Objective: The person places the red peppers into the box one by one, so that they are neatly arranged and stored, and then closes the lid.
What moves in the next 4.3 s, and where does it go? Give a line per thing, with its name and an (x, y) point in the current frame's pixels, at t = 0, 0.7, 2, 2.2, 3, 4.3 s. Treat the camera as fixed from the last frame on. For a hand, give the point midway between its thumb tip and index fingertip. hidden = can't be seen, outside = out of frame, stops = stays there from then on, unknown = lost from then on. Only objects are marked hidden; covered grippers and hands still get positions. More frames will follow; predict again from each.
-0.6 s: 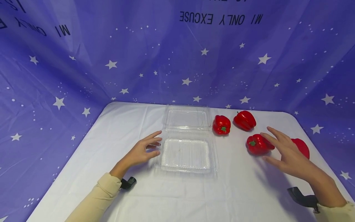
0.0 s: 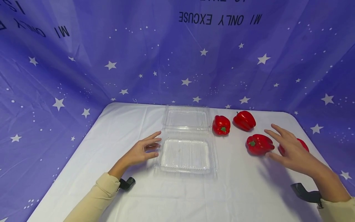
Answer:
right hand: (267, 144) (267, 145) (256, 149) (255, 149) (256, 149) (261, 149)

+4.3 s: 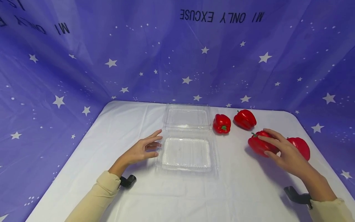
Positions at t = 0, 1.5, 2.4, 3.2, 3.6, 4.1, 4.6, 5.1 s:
red bell pepper: (263, 144) (242, 126) (232, 118) (206, 132) (193, 135) (186, 134) (181, 134) (179, 137)
right hand: (262, 148) (241, 132) (230, 123) (203, 137) (189, 141) (181, 140) (177, 139) (175, 141)

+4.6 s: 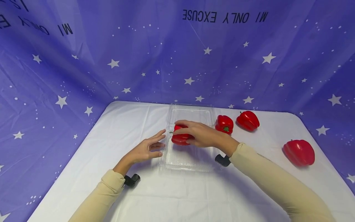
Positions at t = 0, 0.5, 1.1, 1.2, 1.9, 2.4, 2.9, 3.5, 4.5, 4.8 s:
right hand: (179, 140) (176, 142) (177, 143) (177, 143) (178, 143) (177, 144) (178, 141) (176, 141) (214, 121) (235, 122)

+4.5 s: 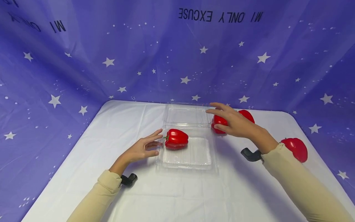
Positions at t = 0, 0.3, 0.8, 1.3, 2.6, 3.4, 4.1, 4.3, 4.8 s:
red bell pepper: (220, 125) (220, 125) (220, 125) (220, 124) (226, 129) (226, 129) (228, 129) (229, 130) (234, 133)
right hand: (210, 120) (231, 121) (232, 123) (225, 125) (225, 132) (226, 133) (230, 132) (230, 132) (235, 138)

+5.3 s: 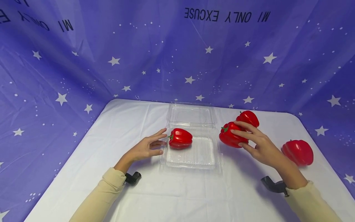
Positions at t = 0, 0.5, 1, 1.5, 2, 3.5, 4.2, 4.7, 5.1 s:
red bell pepper: (234, 135) (225, 137) (211, 140) (194, 148) (185, 152) (182, 153) stops
right hand: (236, 140) (227, 144) (213, 146) (196, 154) (185, 156) (182, 157) stops

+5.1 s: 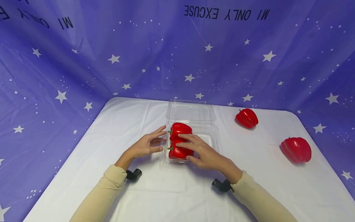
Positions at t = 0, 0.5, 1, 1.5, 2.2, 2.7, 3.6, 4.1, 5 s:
red bell pepper: (247, 118) (247, 118) (247, 118) (246, 119) (245, 118) (244, 119) (245, 119) (244, 119) (230, 125)
right hand: (181, 153) (194, 149) (227, 131) (245, 121) (246, 118) (242, 120) (244, 119) (243, 119) (228, 131)

